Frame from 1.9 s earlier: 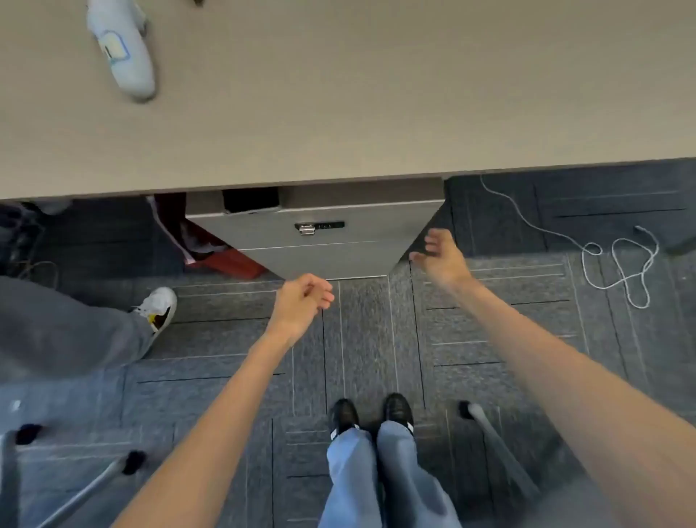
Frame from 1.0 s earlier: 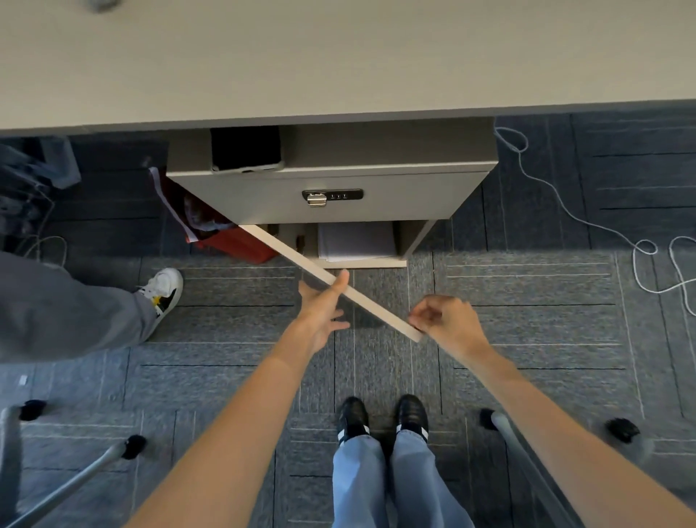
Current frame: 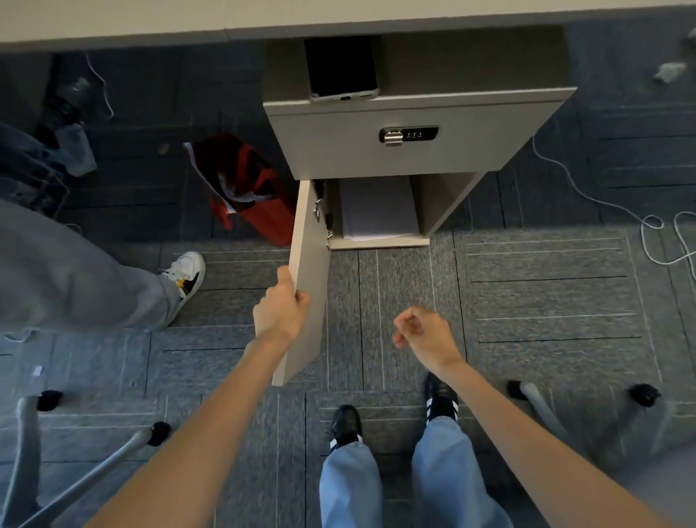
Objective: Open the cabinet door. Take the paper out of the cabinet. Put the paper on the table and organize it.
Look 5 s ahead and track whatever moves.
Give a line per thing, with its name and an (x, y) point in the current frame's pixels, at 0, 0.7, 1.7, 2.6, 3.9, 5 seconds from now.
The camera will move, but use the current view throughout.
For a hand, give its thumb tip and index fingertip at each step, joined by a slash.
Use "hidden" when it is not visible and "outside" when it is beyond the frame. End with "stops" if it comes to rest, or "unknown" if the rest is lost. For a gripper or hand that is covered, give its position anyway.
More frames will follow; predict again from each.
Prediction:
stack of white paper: (378, 208) (378, 208) (376, 200) (383, 217) (671, 264) outside
left hand: (296, 294)/(287, 283) (358, 237)/(368, 221) (361, 212)/(355, 213) (353, 234)/(349, 222) (478, 390)/(460, 336) outside
right hand: (400, 323)/(395, 327) (411, 249)/(403, 249) (398, 222)/(402, 213) (416, 228)/(418, 220) outside outside

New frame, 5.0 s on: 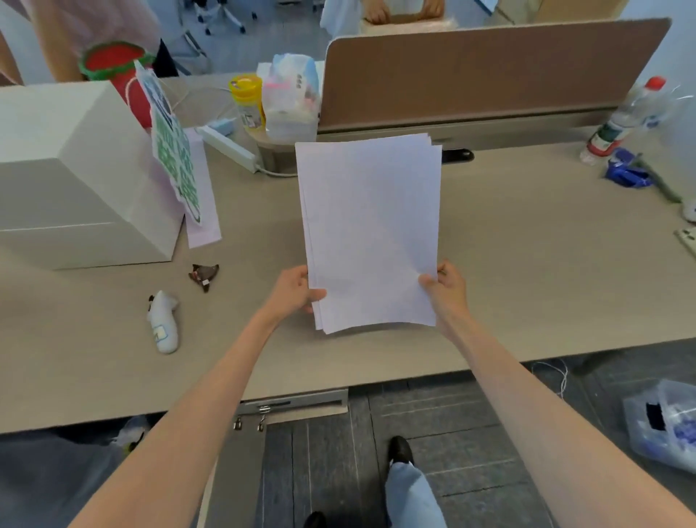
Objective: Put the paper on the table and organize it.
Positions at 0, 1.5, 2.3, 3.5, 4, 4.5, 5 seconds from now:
stack of white paper: (370, 234) (399, 205) (403, 205) (336, 236) stops
left hand: (320, 295)/(327, 275) (365, 218)/(362, 196) (380, 217)/(372, 202) (304, 218)/(306, 217) (304, 227)/(289, 226) (296, 226)/(288, 222) (320, 224)/(316, 210)
right hand: (422, 281)/(427, 277) (430, 206)/(425, 191) (422, 207)/(427, 192) (355, 215)/(356, 213) (356, 223)/(371, 215) (359, 223)/(370, 216) (341, 221)/(344, 207)

